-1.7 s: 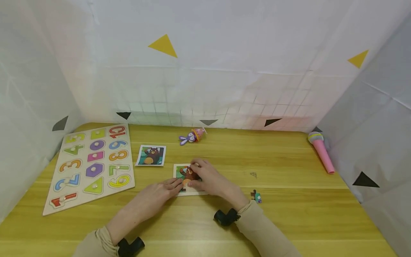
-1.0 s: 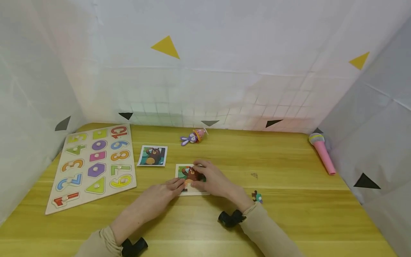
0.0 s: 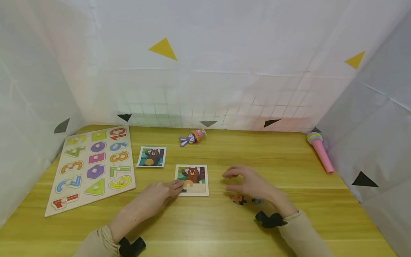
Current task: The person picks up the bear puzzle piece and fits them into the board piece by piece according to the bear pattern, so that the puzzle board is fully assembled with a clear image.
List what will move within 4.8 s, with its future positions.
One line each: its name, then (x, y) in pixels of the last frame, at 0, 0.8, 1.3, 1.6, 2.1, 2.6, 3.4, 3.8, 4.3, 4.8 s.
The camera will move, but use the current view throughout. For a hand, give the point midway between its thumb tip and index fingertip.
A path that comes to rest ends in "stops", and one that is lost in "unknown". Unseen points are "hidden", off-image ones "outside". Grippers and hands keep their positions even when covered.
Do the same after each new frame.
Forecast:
orange and brown bear belly puzzle piece: (238, 199) (238, 199) (238, 197) (238, 195) (238, 195) (235, 193) (217, 190) (206, 187) (194, 187) (190, 186)
right hand: (227, 184) (242, 201) (243, 198) (244, 198) (244, 198) (240, 194) (222, 191) (212, 190) (200, 189) (196, 189)

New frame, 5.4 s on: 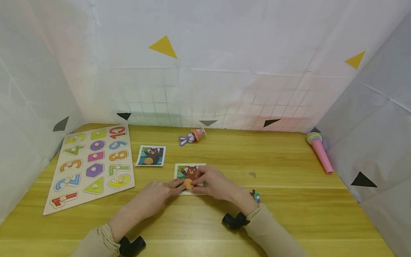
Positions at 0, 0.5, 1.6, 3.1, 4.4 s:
right hand: (194, 189) (194, 188) (197, 190) (220, 189) (260, 197)

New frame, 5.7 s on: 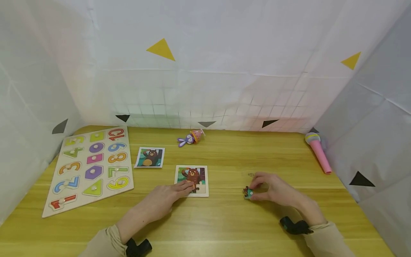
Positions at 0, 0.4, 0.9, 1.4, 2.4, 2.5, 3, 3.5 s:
teal and brown corner puzzle piece: (248, 193) (240, 189) (223, 187) (205, 186) (201, 188) stops
left hand: (188, 193) (188, 192) (188, 192) (189, 192) (194, 195) (196, 194) (201, 197) (202, 200)
right hand: (254, 196) (246, 191) (228, 188) (210, 187) (205, 188) stops

